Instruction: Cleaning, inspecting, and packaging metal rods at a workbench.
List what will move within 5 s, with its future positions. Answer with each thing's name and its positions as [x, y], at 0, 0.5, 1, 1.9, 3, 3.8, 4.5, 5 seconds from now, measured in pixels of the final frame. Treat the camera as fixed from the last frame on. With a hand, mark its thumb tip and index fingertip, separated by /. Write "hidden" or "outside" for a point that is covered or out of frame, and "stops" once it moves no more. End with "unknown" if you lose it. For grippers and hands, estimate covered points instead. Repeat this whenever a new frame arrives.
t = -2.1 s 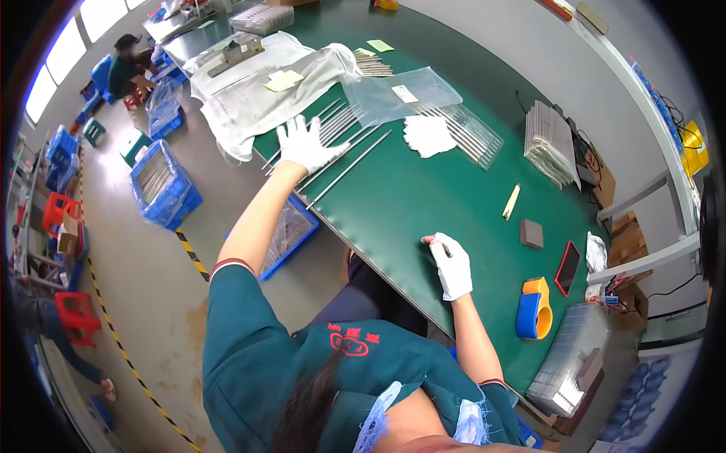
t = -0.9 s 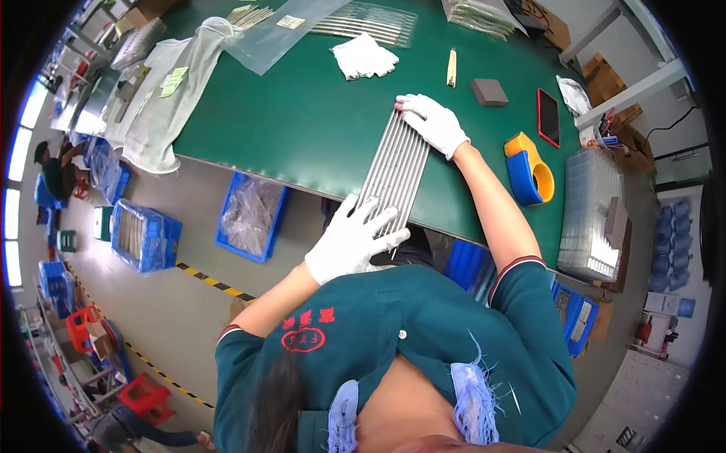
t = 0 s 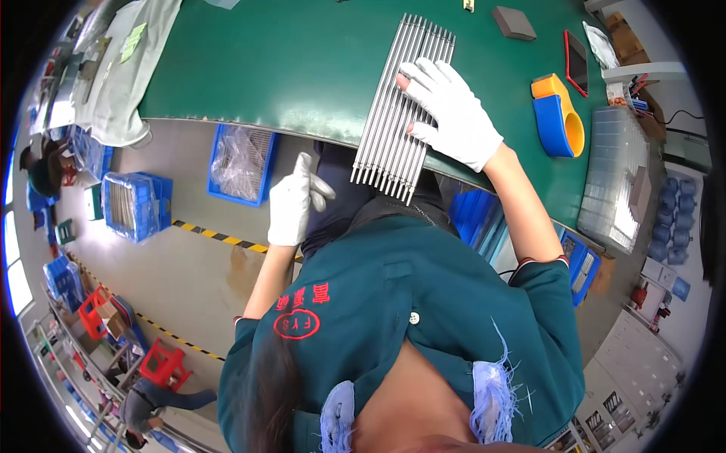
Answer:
bunch of metal rods: [402, 104] [376, 101] [389, 109] [382, 106] [385, 108] stops
left hand: [305, 157]/[328, 189] [311, 174]/[370, 187] [328, 165]/[382, 184] [315, 161]/[370, 182] [318, 161]/[373, 177] [323, 165]/[377, 178] [317, 164]/[373, 175] [391, 185]/[398, 189]
right hand: [406, 124]/[399, 76] [334, 108]/[325, 71] [365, 115]/[354, 78] [359, 118]/[351, 66] [371, 132]/[370, 71] [402, 145]/[395, 82] [400, 147]/[386, 85] [400, 157]/[401, 138]

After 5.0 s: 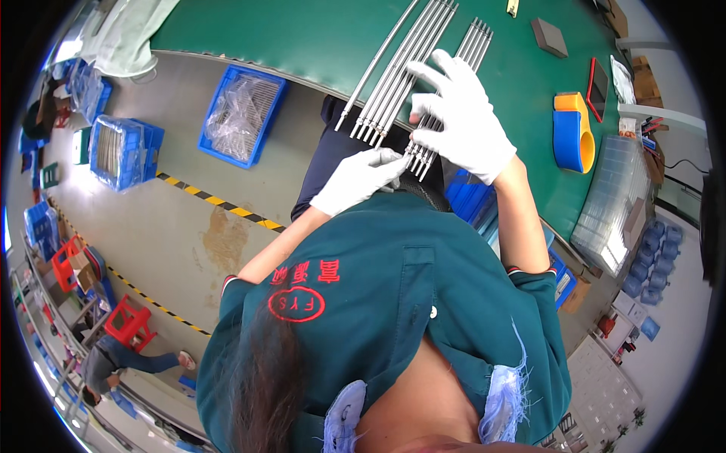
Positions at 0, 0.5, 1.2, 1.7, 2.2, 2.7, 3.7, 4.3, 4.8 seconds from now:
bunch of metal rods: [420, 86] [421, 85] [421, 85] [419, 88] [421, 88] [423, 88] [433, 93] stops
left hand: [403, 160]/[407, 167] [406, 180]/[409, 187] [393, 170]/[401, 151] [385, 164]/[388, 146] [372, 157]/[378, 139] [360, 150]/[367, 134] [365, 152]/[373, 136] [377, 139]/[382, 149] [383, 137]/[392, 148]
right hand: [420, 133]/[425, 115] [442, 132]/[421, 121] [463, 21]/[472, 31] [393, 105]/[396, 46] [403, 113]/[398, 51] [381, 106]/[377, 39] [405, 114]/[396, 50] [380, 102]/[383, 41] [401, 115]/[403, 82]

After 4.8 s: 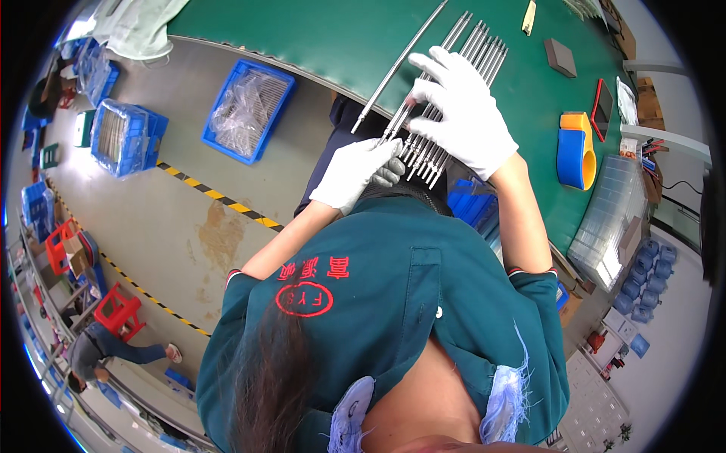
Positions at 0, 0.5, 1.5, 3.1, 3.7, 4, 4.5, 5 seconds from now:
left hand: [394, 143]/[401, 154] [388, 141]/[398, 149] [370, 149]/[381, 140] [381, 157]/[388, 146] [383, 144]/[390, 151] stops
right hand: [414, 123]/[418, 91] [406, 136]/[410, 117] [530, 31]/[515, 22] [402, 100]/[406, 45] [398, 110]/[399, 66] [396, 129]/[400, 112] [394, 130]/[399, 116] [397, 87]/[395, 74]

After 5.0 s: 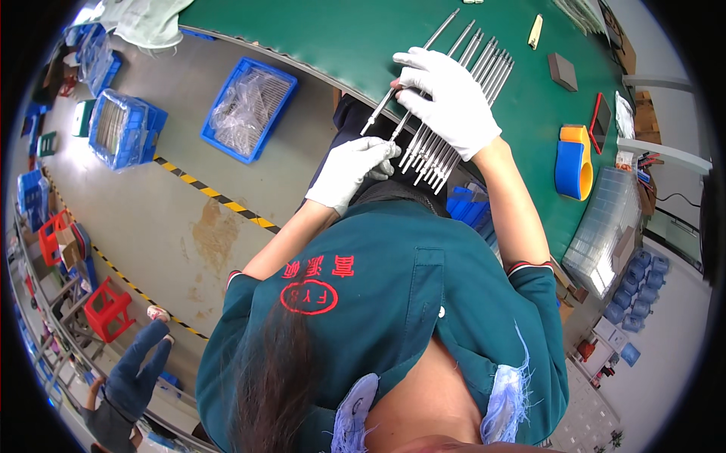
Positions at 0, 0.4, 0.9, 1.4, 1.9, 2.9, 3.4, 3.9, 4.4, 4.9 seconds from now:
white cloth pad: hidden hidden hidden hidden hidden hidden outside [394, 4] [408, 47] [408, 47]
gray sanding sponge: [563, 71] [563, 71] [563, 71] [563, 71] [563, 71] [563, 71] [563, 71] [563, 71] [546, 57] [548, 79]
left hand: [388, 145]/[395, 153] [390, 136]/[397, 143] [382, 160]/[391, 154] [362, 148]/[371, 142] [364, 149]/[368, 132] [427, 174]/[446, 124] [438, 71]/[435, 59] [410, 42]/[401, 27] [360, 112]/[363, 104] [380, 126]/[386, 153]
right hand: [407, 92]/[404, 80] [393, 106]/[391, 78] [397, 108]/[394, 82] [419, 119]/[417, 95] [439, 116]/[443, 74] [463, 79]/[464, 50] [469, 91]/[480, 60] [516, 81]/[540, 64] [541, 61]/[558, 52] [430, 113]/[440, 70]

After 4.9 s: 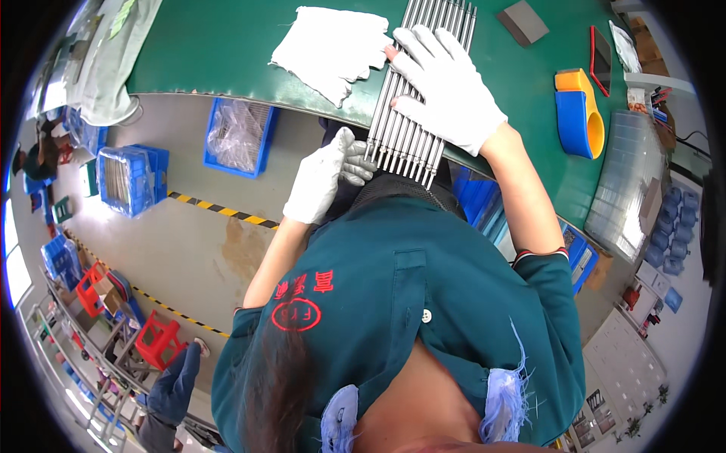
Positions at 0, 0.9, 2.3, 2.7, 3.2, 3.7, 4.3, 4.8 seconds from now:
single metal rod: hidden hidden [406, 76] [390, 148] [263, 97] [313, 138] stops
white cloth pad: [331, 49] [331, 49] [331, 49] [331, 49] [305, 49] [309, 86] [320, 84] [320, 84]
gray sanding sponge: [523, 23] [523, 23] [523, 23] [523, 23] [523, 23] [523, 23] [523, 10] [350, 4]
left hand: [345, 129]/[366, 150] [325, 130]/[352, 149] [387, 161]/[380, 168] [378, 185]/[379, 168] [282, 113]/[296, 106] [310, 111]/[330, 138] [311, 111]/[330, 123] [312, 114]/[334, 120]
right hand: [397, 98]/[393, 47] [381, 93]/[373, 39] [399, 102]/[395, 52] [414, 124]/[387, 114] [327, 55]/[325, 12] [357, 78]/[353, 56] [512, 26]/[532, 1] [374, 21]/outside

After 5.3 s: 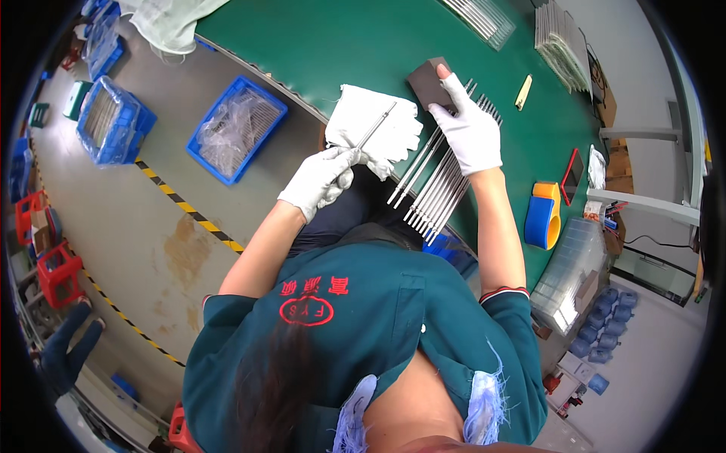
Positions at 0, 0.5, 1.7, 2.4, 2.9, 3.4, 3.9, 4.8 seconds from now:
single metal rod: [340, 170] [341, 174] [339, 177] [339, 177] [338, 177] [336, 178] [335, 174] [543, 188]
gray sanding sponge: [431, 85] [404, 106] [393, 99] [391, 99] [386, 92] [371, 88] [416, 104] [545, 193]
left hand: [353, 153]/[362, 162] [356, 155]/[365, 162] [352, 152]/[365, 162] [359, 150]/[364, 162] [356, 150]/[363, 164] [352, 148]/[365, 165] [351, 148]/[364, 164] [407, 149]/[414, 108]
right hand: [435, 112]/[441, 73] [422, 128]/[405, 100] [417, 120]/[396, 91] [420, 121]/[400, 92] [414, 118]/[395, 90] [403, 113]/[379, 89] [435, 126]/[420, 101] [577, 233]/[548, 210]

